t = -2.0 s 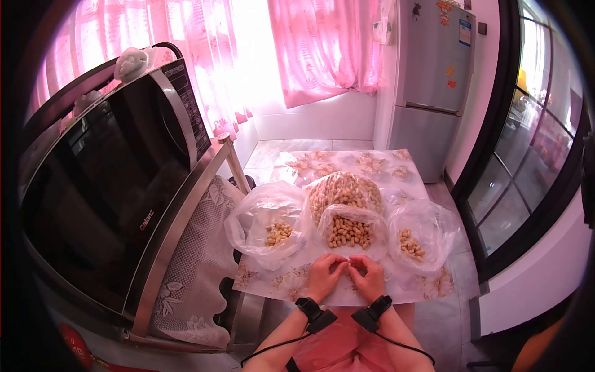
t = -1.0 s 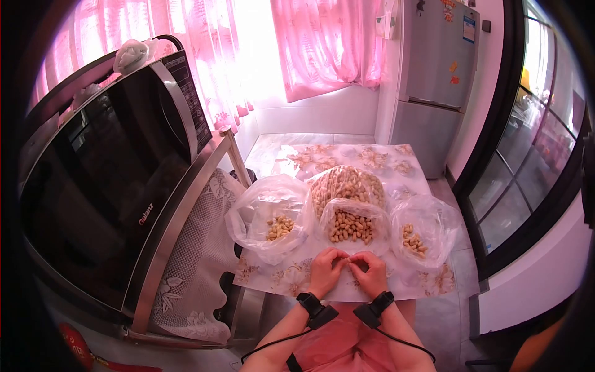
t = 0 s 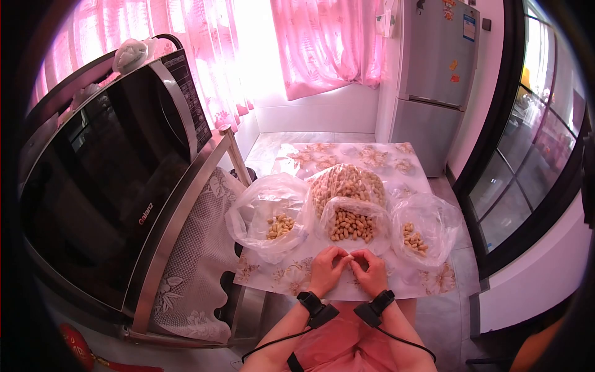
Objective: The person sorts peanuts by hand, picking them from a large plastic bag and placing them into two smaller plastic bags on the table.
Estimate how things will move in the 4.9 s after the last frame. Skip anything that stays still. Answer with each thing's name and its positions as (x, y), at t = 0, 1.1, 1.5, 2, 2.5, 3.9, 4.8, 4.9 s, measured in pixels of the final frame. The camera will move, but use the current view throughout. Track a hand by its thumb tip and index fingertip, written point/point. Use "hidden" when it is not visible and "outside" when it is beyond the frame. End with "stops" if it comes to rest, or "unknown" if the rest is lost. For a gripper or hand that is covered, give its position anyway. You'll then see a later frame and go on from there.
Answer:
right hand: (352, 261)/(353, 256) (352, 260)/(352, 256) (352, 259)/(352, 256) (353, 258)/(353, 255) (356, 255)/(357, 256) (356, 257)/(365, 241) (357, 258)/(361, 251) (358, 258)/(362, 255)

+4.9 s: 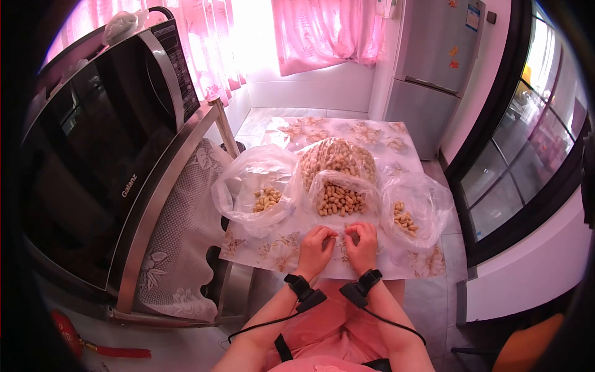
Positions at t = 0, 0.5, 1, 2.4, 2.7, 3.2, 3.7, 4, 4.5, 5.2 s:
peanut in shell: (336, 235) (335, 231) (336, 234) (334, 231) (353, 226) hidden hidden hidden hidden hidden
right hand: (346, 235)/(350, 232) (344, 236)/(348, 232) (341, 238)/(344, 231) (338, 236)/(343, 235) (351, 233)/(357, 229) (378, 231)/(381, 219) (336, 224)/(332, 206) (341, 232)/(339, 215) (344, 234)/(345, 222) (347, 237)/(346, 225)

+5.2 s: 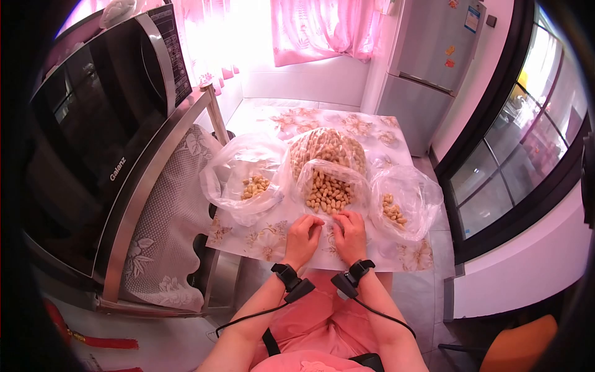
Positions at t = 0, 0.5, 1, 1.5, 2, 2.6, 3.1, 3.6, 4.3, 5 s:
peanut in shell: (331, 216) (328, 216) (325, 222) stops
right hand: (335, 227)/(335, 215) (333, 230)/(332, 218) (330, 230)/(329, 223) stops

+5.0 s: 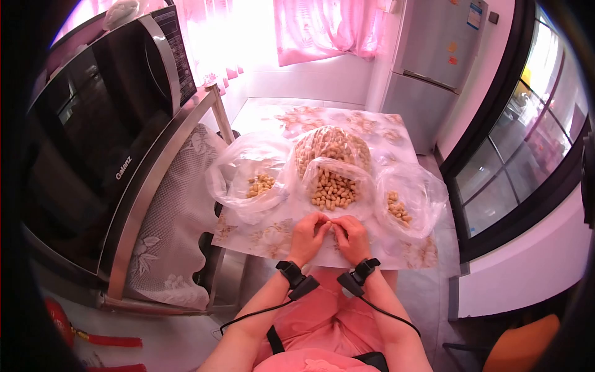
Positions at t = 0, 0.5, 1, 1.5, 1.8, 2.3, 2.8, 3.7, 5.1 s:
left hand: (328, 224)/(325, 220) (301, 189)/(296, 186) (327, 211)/(330, 205) (325, 216)/(332, 208) (327, 218)/(327, 213) (334, 221)/(328, 219) (330, 220)/(329, 221) stops

